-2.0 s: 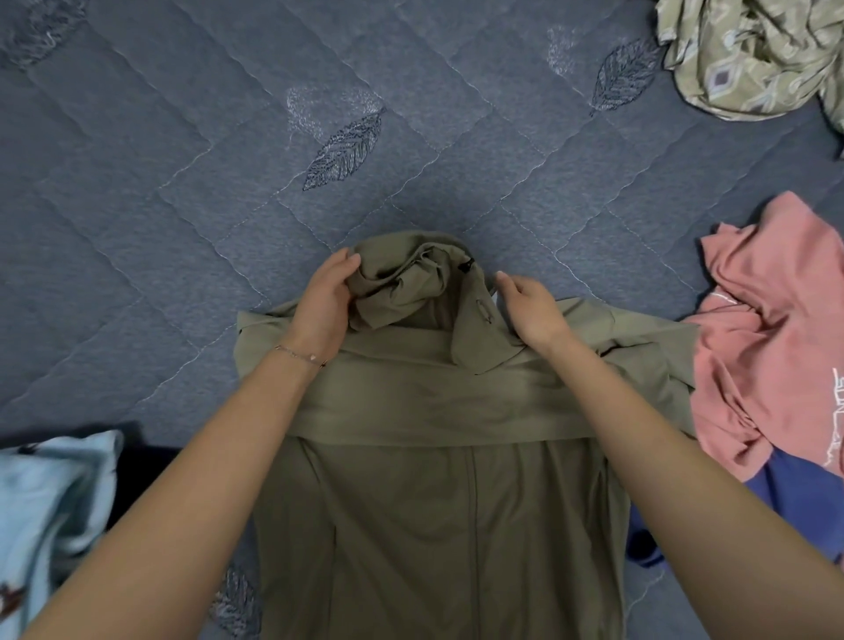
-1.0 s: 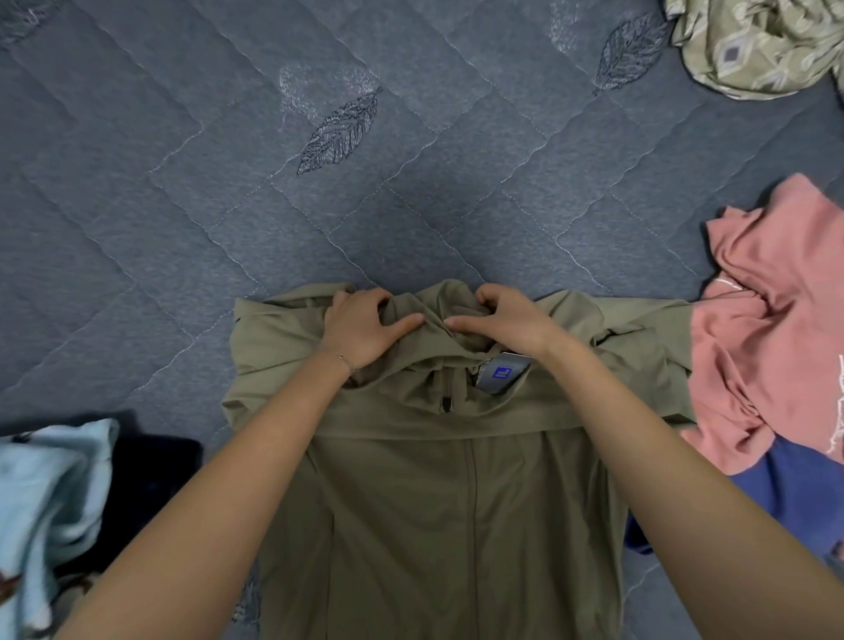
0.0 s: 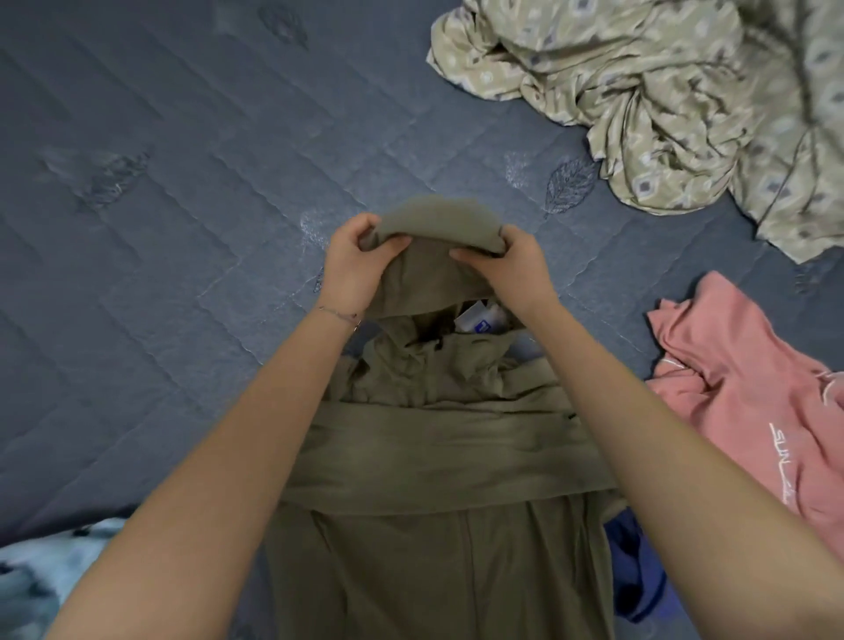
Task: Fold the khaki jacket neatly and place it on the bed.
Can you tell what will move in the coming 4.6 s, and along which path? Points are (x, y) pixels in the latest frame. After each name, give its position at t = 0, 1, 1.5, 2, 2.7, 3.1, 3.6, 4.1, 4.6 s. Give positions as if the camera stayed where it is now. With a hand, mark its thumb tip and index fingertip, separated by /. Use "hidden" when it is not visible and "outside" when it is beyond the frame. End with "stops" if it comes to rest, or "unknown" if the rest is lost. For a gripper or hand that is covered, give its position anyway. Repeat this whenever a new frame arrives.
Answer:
khaki hooded jacket: (442, 468) (448, 527) (446, 517) (441, 531) (441, 531) (441, 531) (436, 568) (438, 544) (457, 473)
left hand: (405, 238)/(402, 231) (430, 494)/(415, 504) (428, 517)/(408, 466) (453, 599)/(420, 546) outside outside outside outside (317, 493)/(316, 474)
right hand: (447, 250)/(469, 249) (458, 507)/(492, 497) (463, 534)/(471, 473) (500, 632)/(500, 550) outside outside outside outside (572, 443)/(578, 443)

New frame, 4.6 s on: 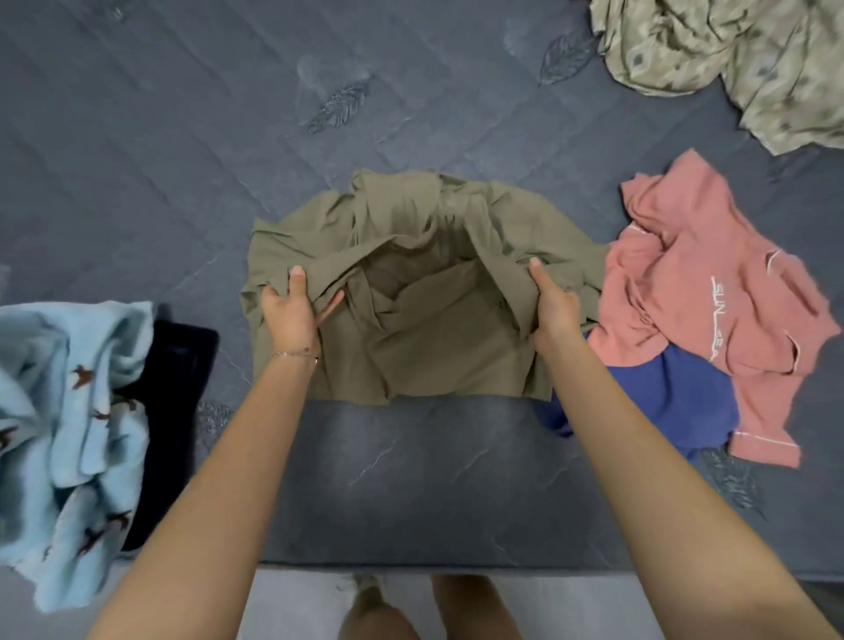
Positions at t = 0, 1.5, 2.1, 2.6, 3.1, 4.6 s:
khaki hooded jacket: (425, 290) (415, 255) (419, 241) (419, 241) (421, 240) (280, 254)
left hand: (296, 269)/(297, 262) (351, 180)/(338, 158) (390, 230)/(379, 184) (478, 298)/(471, 254) (474, 288)/(467, 250) (332, 325)/(317, 284)
right hand: (528, 257)/(537, 276) (427, 231)/(439, 206) (507, 247)/(558, 215) (533, 258)/(594, 246) (532, 259)/(541, 243) (335, 274)/(364, 222)

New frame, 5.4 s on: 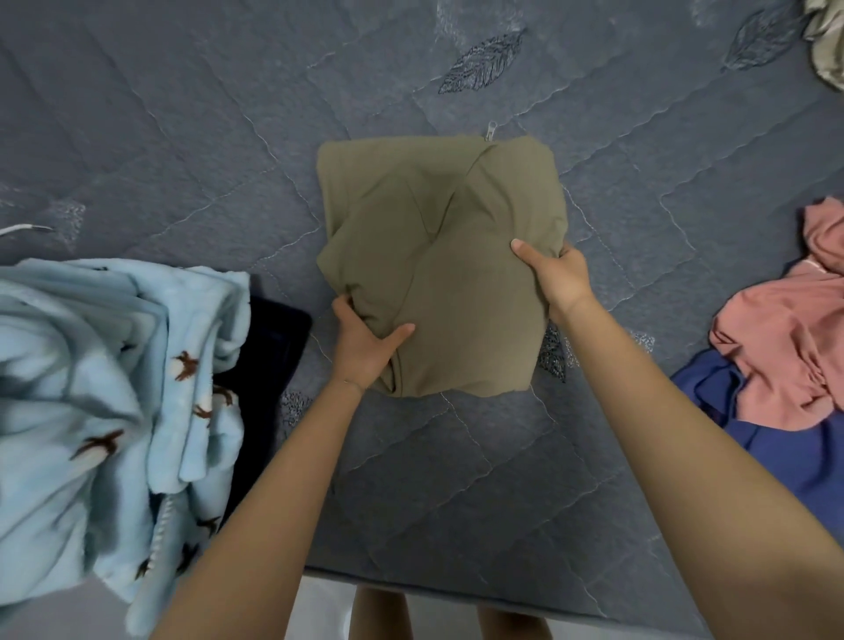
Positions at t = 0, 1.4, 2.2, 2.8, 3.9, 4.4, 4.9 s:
khaki hooded jacket: (444, 261) (450, 347) (436, 531) outside outside (31, 356) (23, 354)
left hand: (415, 324)/(361, 295) (399, 375)/(349, 361) outside/(155, 502) unknown
right hand: (511, 247)/(520, 242) (513, 365)/(561, 345) outside unknown

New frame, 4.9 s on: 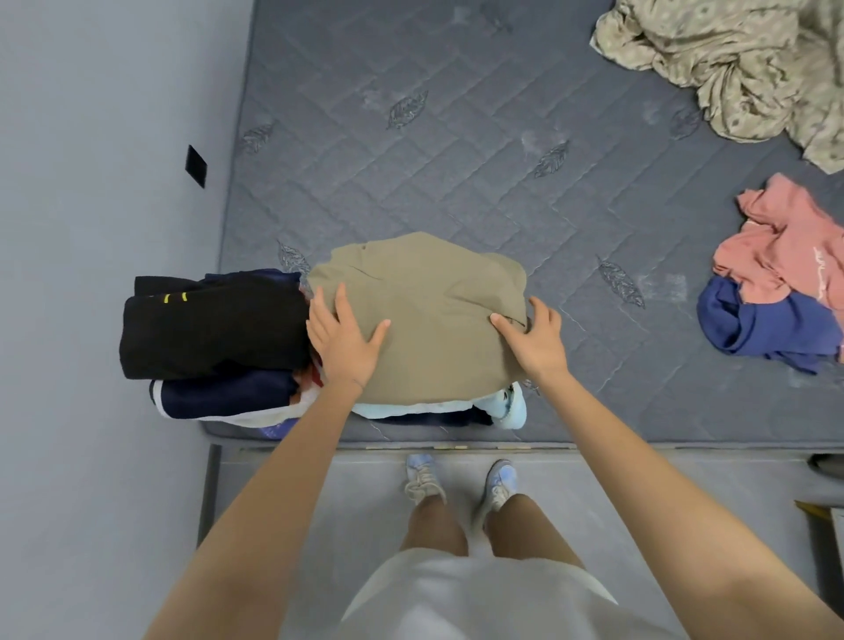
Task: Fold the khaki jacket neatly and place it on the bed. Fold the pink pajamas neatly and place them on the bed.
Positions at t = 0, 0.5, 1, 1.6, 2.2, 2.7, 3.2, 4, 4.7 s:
khaki hooded jacket: (422, 317) (394, 322) stops
pink pajama top with white piping: (787, 248) (787, 248) (787, 248) (787, 248) (787, 248) (787, 248) (784, 266) outside (832, 181)
left hand: (385, 321)/(336, 288) (522, 329)/(500, 285) (755, 371)/(737, 320) outside/(835, 285) outside outside outside/(833, 231) outside outside
right hand: (493, 313)/(531, 298) (597, 346)/(624, 302) (829, 405)/outside outside outside outside outside outside outside

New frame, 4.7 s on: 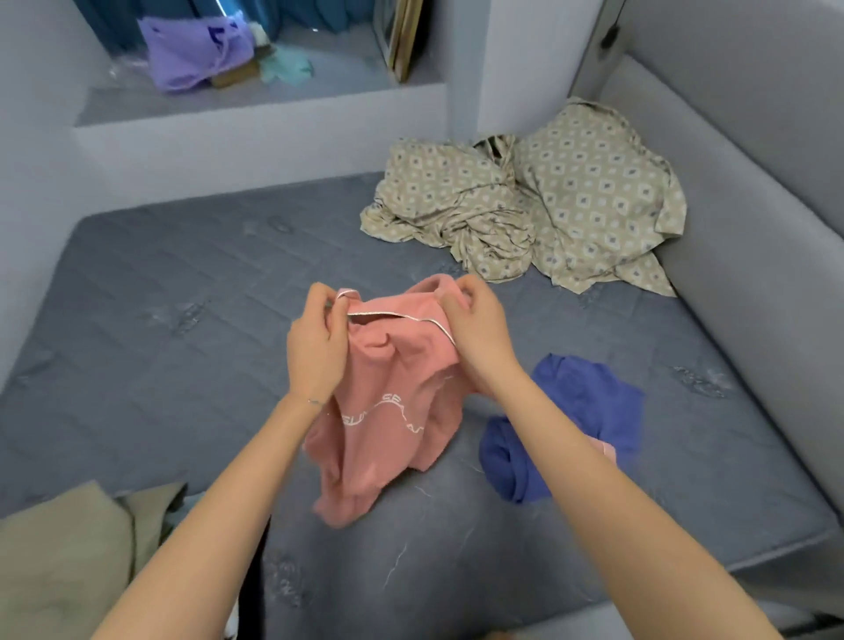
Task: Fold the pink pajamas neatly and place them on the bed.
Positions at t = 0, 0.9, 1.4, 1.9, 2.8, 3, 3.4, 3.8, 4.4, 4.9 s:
pink pajama top with white piping: (393, 383) (370, 462) (353, 464) (359, 460) (366, 459) (354, 442) (339, 428) (347, 460) (334, 463) (338, 466)
left hand: (341, 297)/(339, 312) (338, 459)/(341, 465) (348, 484)/(346, 478) (353, 467)/(358, 451) (354, 416)/(361, 415) (336, 384)/(342, 384) (264, 353)/(267, 356) (289, 416)/(286, 377) (283, 382)/(279, 405) (256, 393)/(267, 406)
right hand: (445, 291)/(447, 305) (416, 432)/(417, 436) (416, 452)/(413, 458) (386, 468)/(400, 455) (406, 457)/(411, 462) (404, 409)/(409, 413) (399, 317)/(400, 321) (327, 332)/(326, 340) (349, 386)/(369, 405) (362, 403)/(373, 387)

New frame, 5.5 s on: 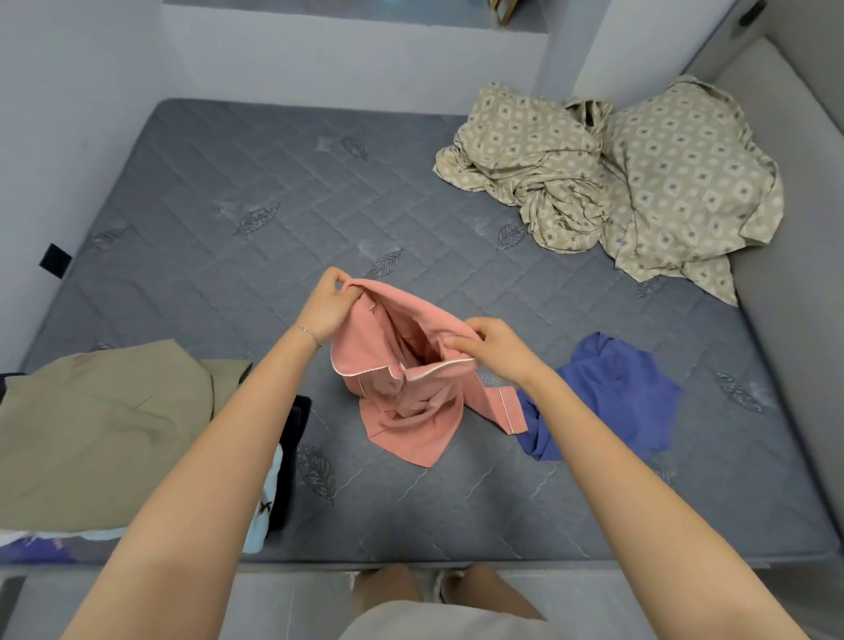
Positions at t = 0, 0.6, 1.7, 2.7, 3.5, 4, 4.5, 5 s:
pink pajama top with white piping: (409, 372) (412, 368) (426, 363) (410, 317) (412, 339) (382, 331) (388, 368) (473, 402)
left hand: (359, 286)/(354, 286) (369, 288)/(359, 299) (400, 315)/(397, 317) (370, 243)/(370, 239) (391, 168)/(394, 176) (360, 166)/(367, 181) (298, 197)/(300, 229) (380, 228)/(375, 252)
right hand: (445, 344)/(456, 353) (470, 354)/(470, 354) (475, 352)/(478, 327) (476, 272)/(481, 291) (508, 291)/(487, 292) (433, 316)/(431, 325) (483, 269)/(488, 286) (563, 221)/(575, 245)

